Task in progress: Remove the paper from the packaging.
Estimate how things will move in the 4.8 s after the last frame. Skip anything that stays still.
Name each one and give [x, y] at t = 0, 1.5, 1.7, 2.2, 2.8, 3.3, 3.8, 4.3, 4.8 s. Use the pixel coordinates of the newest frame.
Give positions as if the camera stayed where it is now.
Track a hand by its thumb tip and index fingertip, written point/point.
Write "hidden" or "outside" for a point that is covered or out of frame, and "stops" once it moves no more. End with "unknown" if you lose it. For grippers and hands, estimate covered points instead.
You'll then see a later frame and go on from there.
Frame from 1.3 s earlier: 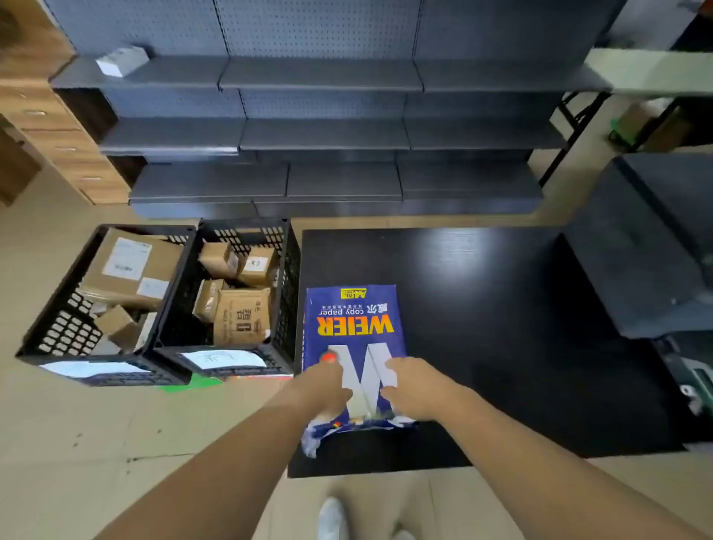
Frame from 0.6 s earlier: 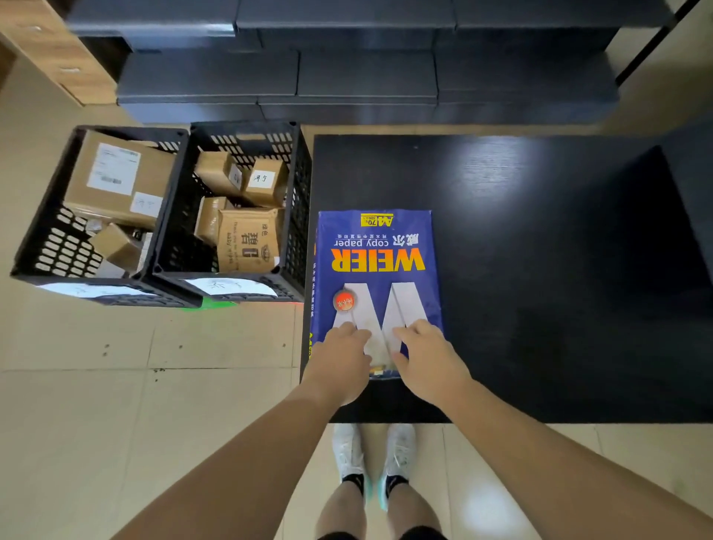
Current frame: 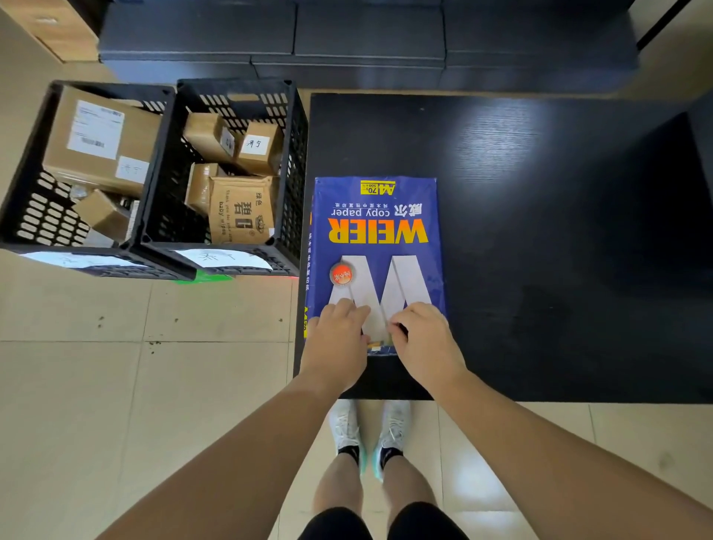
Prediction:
stack of white paper: hidden hidden hidden [403, 360] [408, 358] [405, 357] [391, 363] [381, 376] [380, 388]
left hand: [368, 328]/[367, 307] [362, 383]/[360, 389] [364, 384]/[360, 389] [378, 380]/[368, 367] [379, 374]/[368, 358] [378, 373]/[368, 357] [362, 383]/[347, 371] [330, 380]/[309, 390] [329, 394]/[324, 417]
right hand: [391, 322]/[389, 321] [389, 384]/[391, 391] [389, 380]/[391, 386] [424, 367]/[423, 364] [446, 357]/[439, 354] [445, 350]/[438, 355] [441, 359]/[443, 362] [439, 389]/[438, 392] [438, 391]/[434, 392]

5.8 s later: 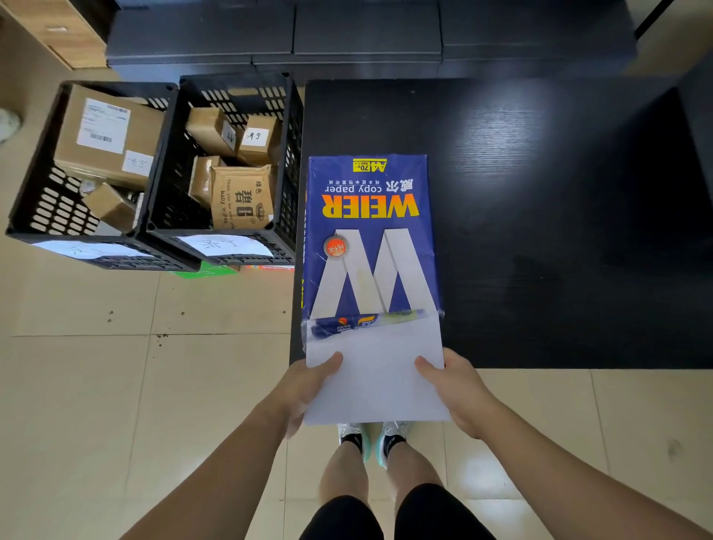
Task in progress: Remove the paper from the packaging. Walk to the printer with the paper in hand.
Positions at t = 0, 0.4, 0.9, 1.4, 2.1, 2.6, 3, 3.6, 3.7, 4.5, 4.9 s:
stack of white paper: [375, 373] [379, 388] [375, 444] outside hidden hidden hidden hidden hidden outside outside
left hand: [343, 354]/[345, 363] [350, 391]/[346, 383] [349, 482]/[340, 456] outside outside unknown
right hand: [419, 356]/[413, 355] [428, 383]/[421, 373] [435, 472]/[426, 454] outside unknown

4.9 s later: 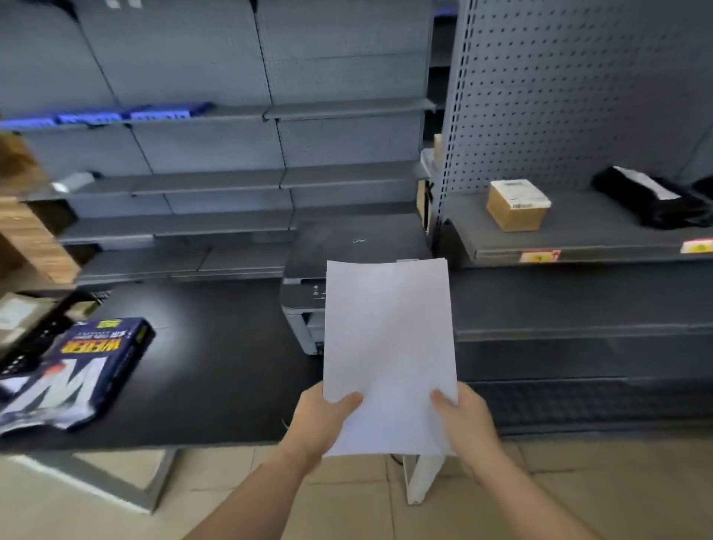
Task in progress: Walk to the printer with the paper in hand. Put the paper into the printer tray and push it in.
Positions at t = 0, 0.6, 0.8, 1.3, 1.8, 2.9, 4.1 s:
stack of white paper: [389, 356] [376, 403] [373, 412] [369, 395] [368, 383] stops
left hand: [360, 396]/[360, 386] [335, 416]/[344, 417] [335, 429]/[346, 426] [334, 407]/[339, 412] [337, 389]/[340, 394] [339, 376]/[331, 376] [322, 384]/[325, 375]
right hand: [437, 390]/[431, 388] [415, 428]/[409, 423] [410, 438]/[404, 435] [402, 408]/[399, 409] [399, 390]/[398, 393] [394, 375]/[395, 380] [413, 380]/[415, 376]

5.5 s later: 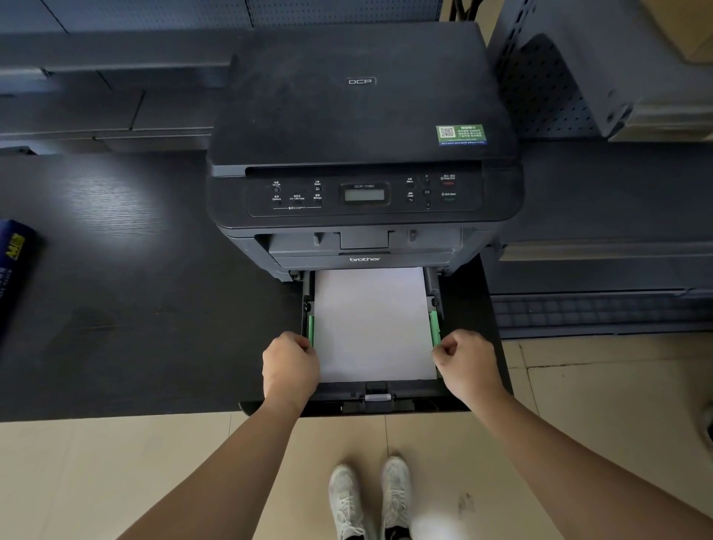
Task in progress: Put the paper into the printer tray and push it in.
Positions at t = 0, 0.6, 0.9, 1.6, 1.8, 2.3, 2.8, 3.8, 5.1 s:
black printer paper tray: [373, 345] [373, 345] [373, 345] [373, 345] [373, 345] [373, 345] [373, 345] [373, 345] [368, 367]
left hand: [305, 350]/[308, 344] [303, 349]/[305, 343] [306, 349]/[309, 345] [303, 347]/[312, 351] [301, 349]/[312, 358] [301, 352]/[312, 358] [301, 351]/[310, 358] [302, 351]/[308, 358] [290, 414]/[261, 395]
right hand: [438, 350]/[441, 355] [439, 349]/[439, 350] [438, 348]/[443, 354] [435, 343]/[440, 350] [435, 343]/[440, 349] [436, 345]/[440, 351] [436, 344]/[441, 350] [435, 344]/[442, 350] [453, 413]/[469, 399]

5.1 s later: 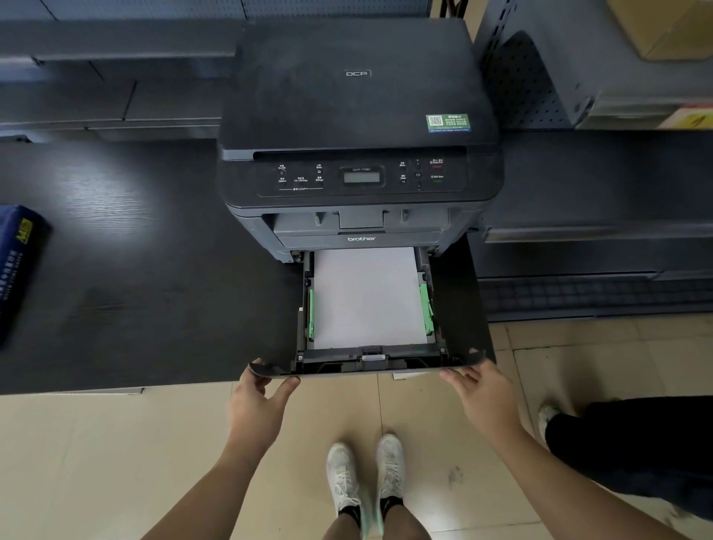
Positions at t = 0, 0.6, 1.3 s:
black printer paper tray: [369, 315] [367, 286] [363, 262]
left hand: [295, 379]/[267, 363] [296, 317]/[278, 317] [294, 269]/[281, 268]
right hand: [442, 375]/[456, 364] [435, 313]/[447, 311] [427, 266]/[438, 268]

